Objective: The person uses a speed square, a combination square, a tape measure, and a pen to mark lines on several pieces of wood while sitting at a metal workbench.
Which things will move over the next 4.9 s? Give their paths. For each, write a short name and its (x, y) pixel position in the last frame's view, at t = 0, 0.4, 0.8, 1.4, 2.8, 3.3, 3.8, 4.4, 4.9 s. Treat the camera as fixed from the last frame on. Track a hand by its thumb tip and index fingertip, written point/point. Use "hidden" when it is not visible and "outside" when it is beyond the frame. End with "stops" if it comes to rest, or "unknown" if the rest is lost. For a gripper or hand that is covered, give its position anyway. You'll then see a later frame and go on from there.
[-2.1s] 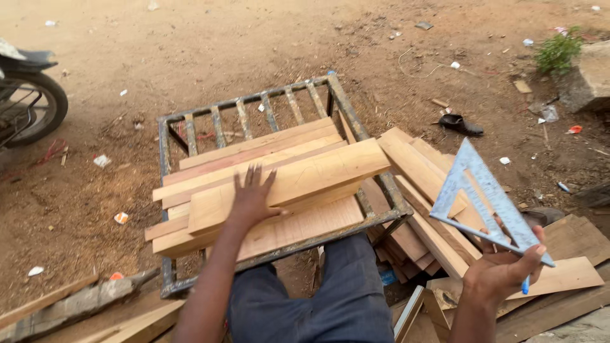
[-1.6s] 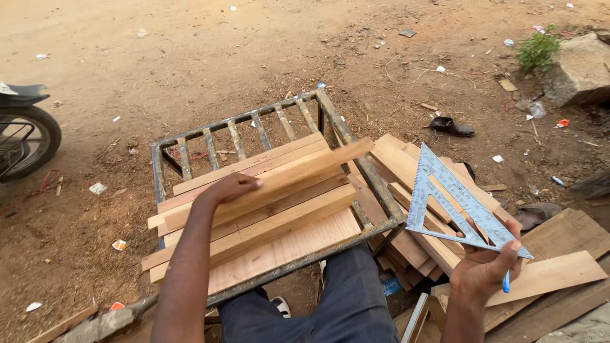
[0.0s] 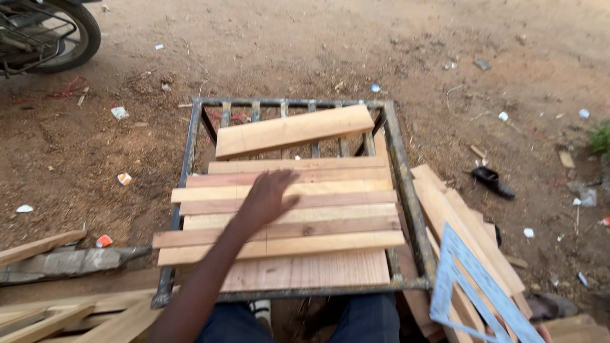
light blue metal speed square: (469, 291) (457, 298) (520, 333) (509, 322) (346, 202) (345, 199) (344, 199) (342, 197) (342, 194)
blue pen: hidden outside hidden hidden outside outside (390, 213) (383, 196) (380, 184)
wooden plank with a dark knot at one end: (281, 248) (279, 250) (275, 268) (286, 197) (269, 202) stops
left hand: (297, 198)/(294, 174) (290, 270)/(287, 239) (289, 280)/(295, 256) (290, 220)/(297, 203) (343, 226)/(351, 220) (347, 225)/(351, 218) (344, 225)/(354, 217) (339, 222)/(355, 216) (341, 220)/(353, 215)
right hand: outside/(538, 320) outside/(521, 329) outside outside (405, 333)/(391, 313) (407, 332)/(393, 310) (383, 204)/(376, 201) (372, 195)/(372, 195) (372, 180)/(368, 181)

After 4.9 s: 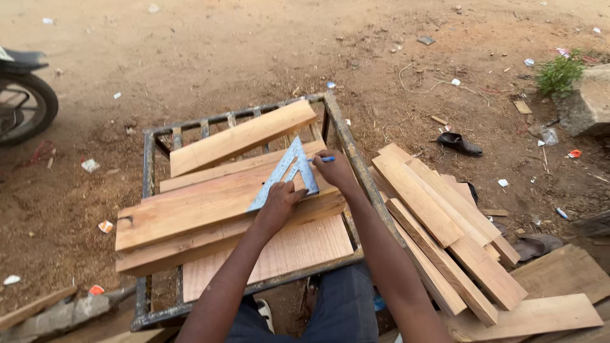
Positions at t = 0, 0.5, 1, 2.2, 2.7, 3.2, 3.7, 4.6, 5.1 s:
light blue metal speed square: (290, 175) (296, 159) (234, 197) (239, 201) (229, 184) (223, 180) (241, 198) (240, 202) (210, 200)
blue pen: (324, 159) (371, 230) (274, 206) (265, 189) (218, 197) (212, 198) (217, 198) (206, 175) (197, 209)
left hand: (295, 199)/(305, 192) (298, 185)/(296, 175) (247, 228)/(252, 226) (259, 220)/(262, 212) (264, 214)/(266, 204) (261, 214)/(265, 208) (260, 218)/(262, 208) (257, 220)/(262, 209) (239, 221)/(241, 212)
right hand: (315, 158)/(314, 160) (354, 223)/(348, 219) (267, 222)/(264, 199) (247, 188)/(241, 179) (209, 208)/(222, 215) (204, 208)/(220, 211) (211, 207)/(229, 205) (200, 187)/(207, 184) (188, 225)/(193, 222)

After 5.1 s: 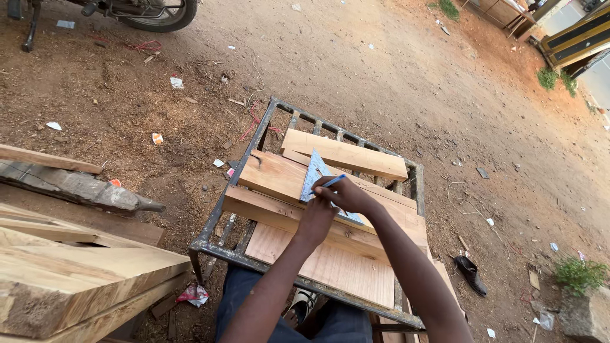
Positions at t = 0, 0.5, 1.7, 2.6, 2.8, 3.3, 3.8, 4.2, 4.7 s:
light blue metal speed square: (319, 181) (317, 174) (323, 197) (265, 231) (263, 232) (284, 230) (348, 219) (350, 218) (357, 221)
blue pen: (329, 184) (309, 180) (310, 159) (318, 143) (463, 92) (457, 272) (437, 292) stops
wooden plank with a dark knot at one end: (332, 198) (332, 198) (332, 198) (349, 181) (418, 103) (362, 216) (350, 223) stops
left hand: (331, 213)/(335, 208) (331, 212)/(334, 209) (325, 215)/(335, 212) (282, 283)/(285, 274) (279, 289)/(287, 280) (292, 283)/(294, 278) (336, 236)/(329, 232) (337, 236)/(329, 238) (345, 236)/(341, 240)
right hand: (317, 191)/(314, 191) (300, 187)/(304, 191) (307, 163)/(307, 164) (298, 168)/(309, 139) (467, 75)/(449, 59) (471, 260)/(464, 253) (440, 273)/(439, 276) stops

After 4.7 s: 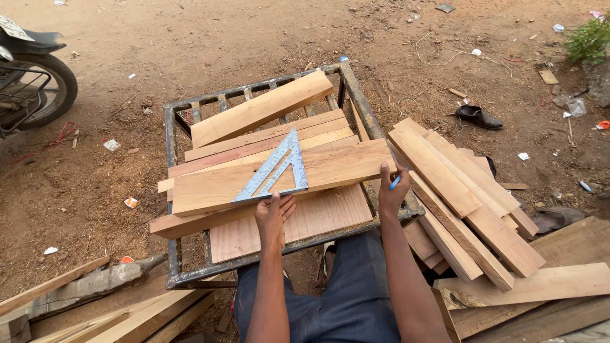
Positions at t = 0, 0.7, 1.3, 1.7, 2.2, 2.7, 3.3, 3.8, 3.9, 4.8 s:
light blue metal speed square: (279, 172) (278, 171) (278, 172) (278, 172) (277, 171) (294, 170) (305, 167) (304, 166) (303, 166) (276, 173)
blue pen: (395, 182) (410, 181) (316, 150) (320, 151) (333, 201) (363, 200) (371, 191) (349, 156) (344, 149) (347, 162)
left hand: (276, 193)/(279, 198) (274, 192)/(277, 197) (274, 192)/(277, 197) (274, 192)/(277, 197) (274, 191)/(277, 196) (290, 190)/(292, 196) (300, 187)/(302, 192) (300, 187)/(301, 192) (300, 187)/(301, 192) (271, 192)/(274, 198)
right hand: (385, 164)/(389, 165) (403, 166)/(409, 161) (305, 151)/(306, 151) (309, 156)/(309, 156) (323, 207)/(322, 206) (350, 198)/(346, 198) (359, 189)/(355, 188) (337, 155)/(336, 153) (333, 149)/(332, 147) (337, 164)/(337, 163)

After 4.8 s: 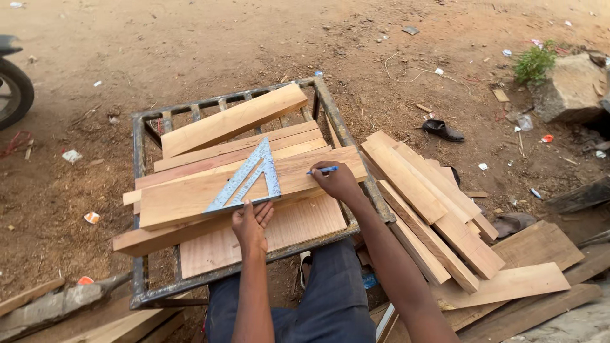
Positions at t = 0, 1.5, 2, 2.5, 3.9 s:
light blue metal speed square: (252, 181) (222, 175) (218, 185) stops
blue pen: (323, 171) (254, 206) (278, 196) (278, 196) (193, 178)
left hand: (247, 201)/(250, 206) (226, 222)/(226, 221) (239, 211)/(241, 206) (235, 210)/(238, 207) (237, 208)/(241, 200)
right hand: (313, 172)/(313, 171) (242, 215)/(229, 204) (270, 201)/(264, 192) (267, 201)/(264, 193) (189, 191)/(198, 189)

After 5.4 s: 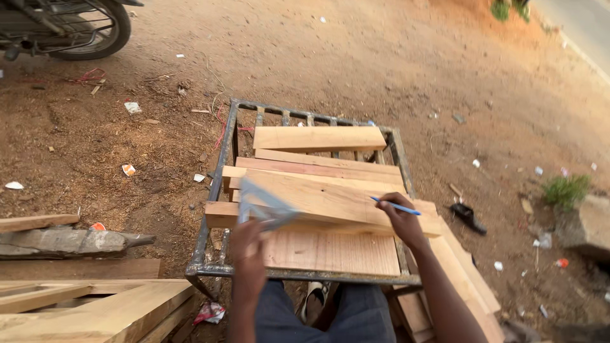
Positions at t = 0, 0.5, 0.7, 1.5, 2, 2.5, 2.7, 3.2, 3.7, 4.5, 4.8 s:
light blue metal speed square: (260, 205) (173, 261) (174, 257) (213, 239) (233, 260) (247, 121) (251, 124) (252, 135) stops
blue pen: (396, 206) (352, 205) (371, 166) (349, 154) (333, 158) (327, 156) (328, 155) (329, 156) (332, 153) stops
wooden plank with a dark knot at one end: (338, 203) (349, 200) (352, 175) (347, 167) (346, 171) (341, 171) stops
left hand: (265, 239)/(265, 224) (191, 296)/(175, 288) (192, 287)/(182, 281) (220, 262)/(205, 256) (233, 242)/(222, 238) (269, 135)/(272, 127) (279, 137)/(281, 128) (273, 141)/(275, 130) stops
right hand: (383, 202)/(380, 200) (350, 217)/(342, 195) (362, 177)/(362, 165) (334, 168)/(345, 149) (323, 157)/(320, 152) (314, 160)/(314, 160) (317, 160)/(317, 161) (318, 161)/(319, 161) stops

